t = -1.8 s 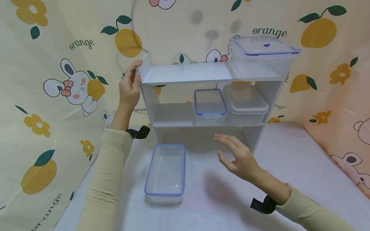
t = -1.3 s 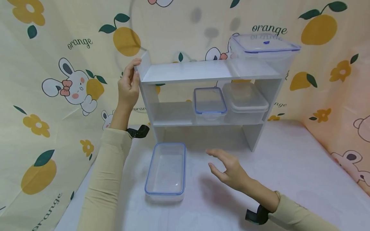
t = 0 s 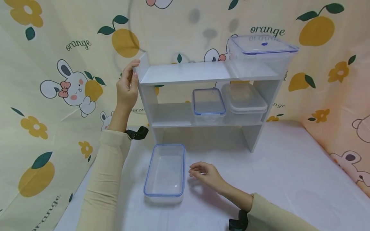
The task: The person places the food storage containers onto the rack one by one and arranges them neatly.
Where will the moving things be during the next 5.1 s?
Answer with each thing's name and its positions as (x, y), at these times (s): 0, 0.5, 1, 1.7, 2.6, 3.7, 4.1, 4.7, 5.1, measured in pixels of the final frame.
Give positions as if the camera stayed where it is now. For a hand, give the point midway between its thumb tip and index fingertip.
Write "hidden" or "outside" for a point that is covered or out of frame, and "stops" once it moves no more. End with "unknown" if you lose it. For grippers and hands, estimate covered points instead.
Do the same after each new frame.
long clear food container with blue-rimmed lid: (165, 173) (165, 173) (165, 173) (167, 172) (168, 173) (173, 171) (175, 170) (177, 169) (179, 169)
right hand: (194, 170) (191, 170) (185, 171) (186, 172) (186, 171) (192, 169) (194, 168) (198, 166) (201, 166)

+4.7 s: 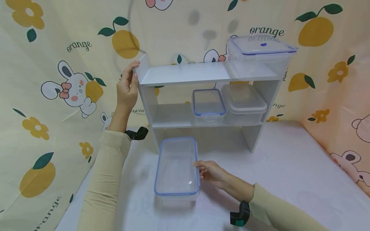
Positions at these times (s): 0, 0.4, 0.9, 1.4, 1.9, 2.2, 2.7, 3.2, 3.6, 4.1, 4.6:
long clear food container with blue-rimmed lid: (177, 169) (179, 169) (181, 169) (184, 167) (186, 166) (187, 166) (189, 162) (190, 158) (191, 155) (194, 150) (194, 144)
right hand: (198, 166) (201, 166) (203, 166) (205, 164) (208, 163) (210, 163) (213, 159) (215, 154) (217, 150) (222, 144) (222, 136)

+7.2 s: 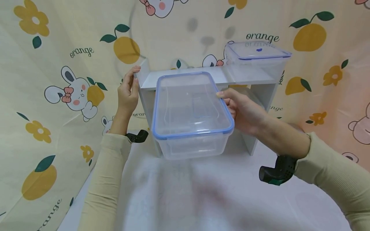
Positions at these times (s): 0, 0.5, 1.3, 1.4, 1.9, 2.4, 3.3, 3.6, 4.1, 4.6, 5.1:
long clear food container with blue-rimmed lid: (191, 113) (190, 103) (189, 87) (188, 85) (187, 82) (184, 81) (182, 79) (182, 77) (184, 70) stops
right hand: (220, 97) (220, 86) (218, 67) (218, 66) (217, 67) (215, 68) (211, 67) (212, 65) (213, 62) (214, 62) (216, 71)

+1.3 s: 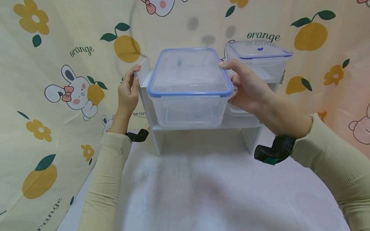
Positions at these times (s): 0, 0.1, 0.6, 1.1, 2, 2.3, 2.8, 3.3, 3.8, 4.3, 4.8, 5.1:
long clear food container with blue-rimmed lid: (190, 87) (189, 84) (188, 81) (185, 81) (183, 78) (183, 76) (184, 69) stops
right hand: (219, 66) (219, 65) (218, 66) (216, 67) (212, 67) (213, 65) (213, 61) (215, 61) (217, 70) (212, 83) (194, 89) (187, 87)

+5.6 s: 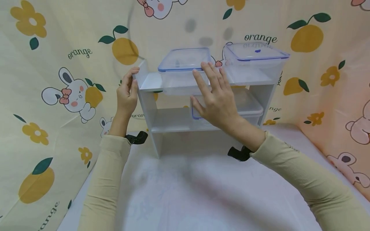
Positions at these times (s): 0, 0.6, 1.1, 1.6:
long clear food container with blue-rimmed lid: (186, 70) (187, 69) (195, 68) (198, 67)
right hand: (196, 84) (193, 85) (201, 80) (204, 77)

